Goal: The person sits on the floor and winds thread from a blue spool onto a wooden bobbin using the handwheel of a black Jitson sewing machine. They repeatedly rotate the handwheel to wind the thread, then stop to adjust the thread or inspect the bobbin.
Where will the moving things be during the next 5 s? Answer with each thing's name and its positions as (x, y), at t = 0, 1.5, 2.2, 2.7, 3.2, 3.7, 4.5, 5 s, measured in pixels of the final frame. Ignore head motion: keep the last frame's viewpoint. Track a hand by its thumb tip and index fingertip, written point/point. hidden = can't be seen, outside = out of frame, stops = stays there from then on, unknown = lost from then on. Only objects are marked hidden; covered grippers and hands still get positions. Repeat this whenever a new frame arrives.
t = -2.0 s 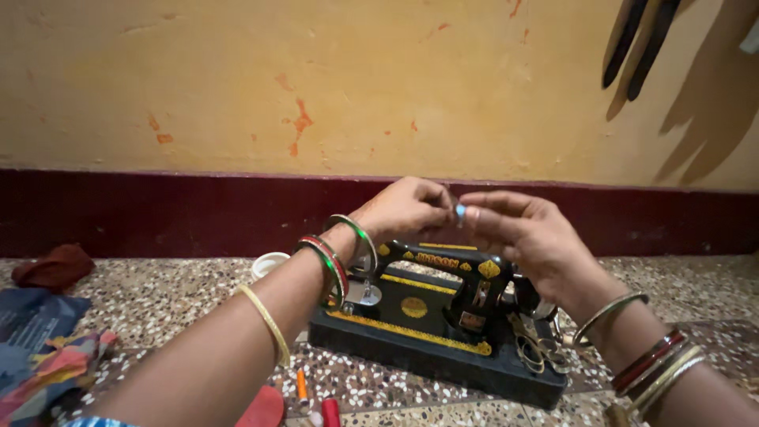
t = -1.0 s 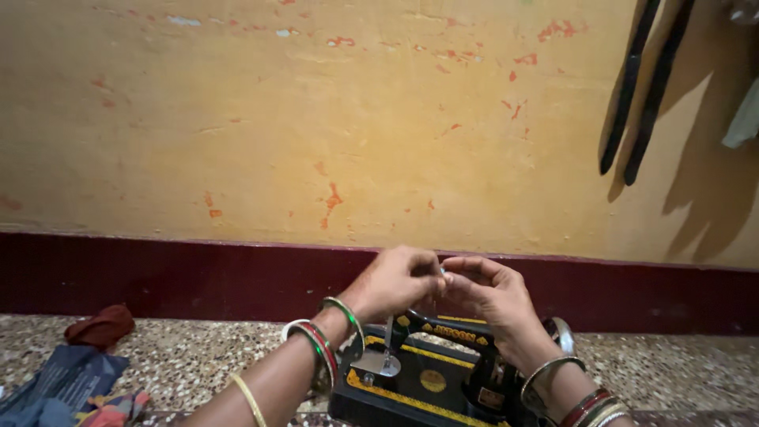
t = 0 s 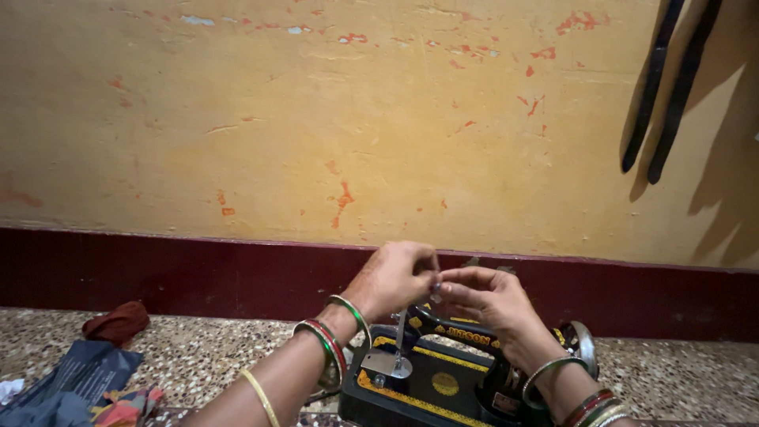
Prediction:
small bobbin with blue thread: (438, 288) (455, 264) (457, 261) (458, 269) (466, 266) (455, 270) (451, 248) (469, 214)
left hand: (433, 275)/(435, 279) (451, 278)/(451, 283) (447, 285)/(450, 288) (446, 291)/(447, 292) (458, 289)/(454, 289) (447, 257)/(441, 256) (428, 244)/(428, 249) (394, 238)/(395, 244)
right hand: (447, 287)/(442, 278) (467, 268)/(460, 262) (472, 265)/(464, 261) (470, 272)/(462, 267) (481, 269)/(472, 263) (467, 272)/(461, 267) (466, 252)/(456, 245) (479, 219)/(470, 217)

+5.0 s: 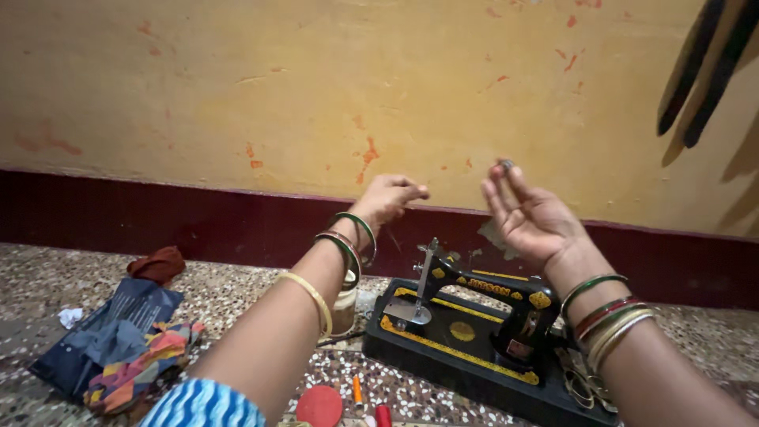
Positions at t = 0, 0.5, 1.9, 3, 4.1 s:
small bobbin with blue thread: (505, 165) (554, 175) (501, 241) (480, 265) (485, 253)
left hand: (423, 190)/(424, 196) (373, 191)/(373, 186) (475, 252)/(474, 261) (471, 257)/(465, 261) (475, 248)/(473, 255)
right hand: (516, 171)/(506, 168) (567, 175)/(560, 177) (511, 245)/(501, 237) (491, 271)/(483, 263) (497, 260)/(489, 253)

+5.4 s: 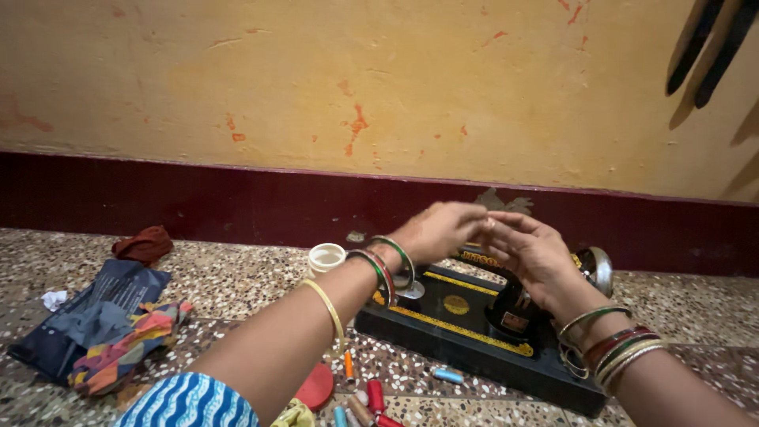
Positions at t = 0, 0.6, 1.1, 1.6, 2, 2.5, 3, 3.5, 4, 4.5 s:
small bobbin with blue thread: hidden hidden hidden hidden (502, 195) (495, 195) (503, 198) (485, 225) (477, 236) (482, 221)
light blue thread spool: (448, 375) (448, 375) (448, 375) (446, 392) (452, 369) (448, 372) (442, 367) (440, 368) (440, 368) (437, 383)
left hand: (483, 221)/(482, 221) (485, 204)/(481, 208) (486, 210)/(482, 215) (486, 212)/(480, 216) (481, 218)/(483, 218) (477, 209)/(476, 213) (479, 214)/(477, 218) (474, 217)/(469, 223) (471, 221)/(464, 227) (475, 212)/(468, 216)
right hand: (499, 221)/(490, 216) (493, 224)/(486, 219) (501, 218)/(494, 213) (505, 215)/(499, 209) (511, 202)/(506, 198) (505, 202)/(498, 198) (515, 204)/(507, 199) (499, 227)/(488, 220) (490, 238)/(478, 233) (495, 225)/(483, 220)

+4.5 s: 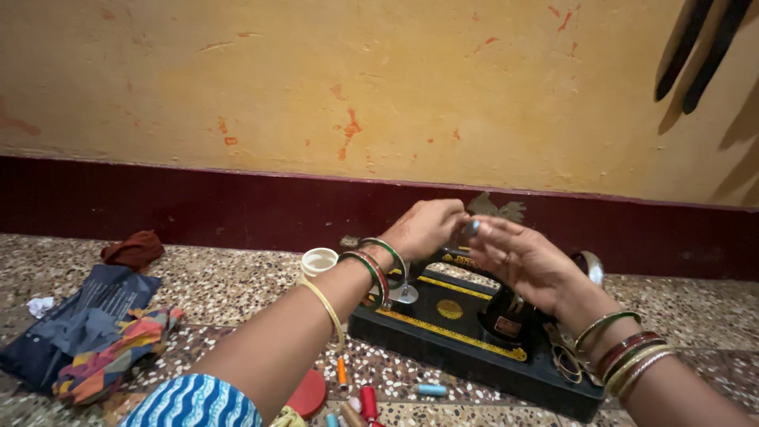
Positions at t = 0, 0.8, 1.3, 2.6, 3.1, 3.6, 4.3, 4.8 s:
small bobbin with blue thread: (474, 225) (484, 218) (490, 214) (479, 218) (475, 212) (470, 210) (476, 202) (499, 181)
light blue thread spool: (432, 389) (435, 416) hidden hidden hidden hidden hidden hidden
left hand: (467, 217)/(461, 221) (483, 229)/(482, 230) (483, 227)/(489, 226) (470, 204)/(468, 206) (472, 189)/(469, 193) (473, 188)/(469, 194) (475, 184)/(473, 184) (486, 208)/(484, 209)
right hand: (488, 230)/(476, 225) (493, 228)/(484, 224) (501, 218)/(494, 217) (495, 215)/(486, 218) (490, 211)/(483, 211) (489, 212)/(481, 210) (493, 202)/(485, 198) (510, 191)/(502, 183)

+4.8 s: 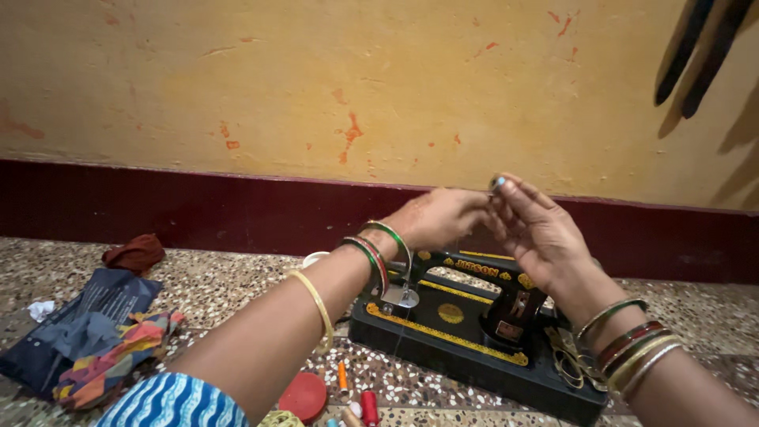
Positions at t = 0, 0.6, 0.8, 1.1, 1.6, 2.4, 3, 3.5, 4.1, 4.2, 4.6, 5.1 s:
small bobbin with blue thread: (498, 183) (496, 185) (479, 212) (485, 197) (479, 222) (500, 189) (503, 186) (500, 191) (494, 200) (493, 201) (489, 207) (488, 201)
left hand: (485, 209)/(483, 211) (487, 204)/(486, 205) (490, 188)/(485, 198) (467, 196)/(466, 198) (487, 204)/(481, 214) (492, 212)/(496, 214) (485, 200)/(484, 202) (479, 199)/(478, 201) (500, 205)/(501, 205) (493, 189)/(490, 193) (492, 189)/(489, 191) (485, 185)/(480, 191)
right hand: (509, 192)/(502, 185) (509, 191)/(503, 185) (495, 213)/(487, 207) (495, 205)/(488, 202) (491, 221)/(483, 217) (512, 192)/(503, 193) (517, 188)/(510, 193) (515, 192)/(505, 198) (511, 199)/(502, 204) (502, 204)/(498, 208) (503, 206)/(499, 210) (503, 198)/(499, 205)

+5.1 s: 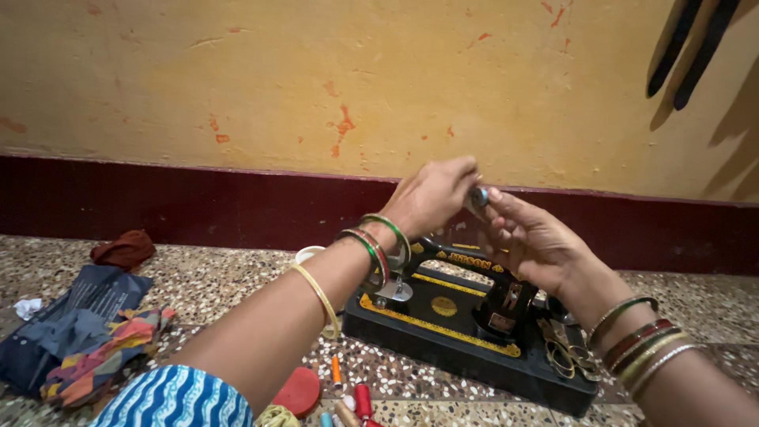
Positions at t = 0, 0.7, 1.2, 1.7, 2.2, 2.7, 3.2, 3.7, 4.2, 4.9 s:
small bobbin with blue thread: (482, 196) hidden hidden hidden (497, 195) (476, 220) (469, 209) (453, 220) (461, 228) (472, 238)
left hand: (478, 179)/(473, 186) (477, 191)/(473, 193) (496, 190)/(492, 193) (493, 202)/(489, 202) (490, 212)/(485, 208) (472, 195)/(463, 198) (471, 231)/(471, 226) (442, 193)/(435, 201) (466, 226)/(463, 230) (463, 213)/(456, 221)
right hand: (497, 193)/(492, 200) (492, 204)/(488, 210) (501, 203)/(495, 211) (502, 205)/(495, 211) (505, 198)/(497, 210) (488, 220)/(481, 221) (483, 216)/(475, 206) (464, 228)/(459, 211) (481, 228)/(476, 217) (487, 242)/(482, 231)

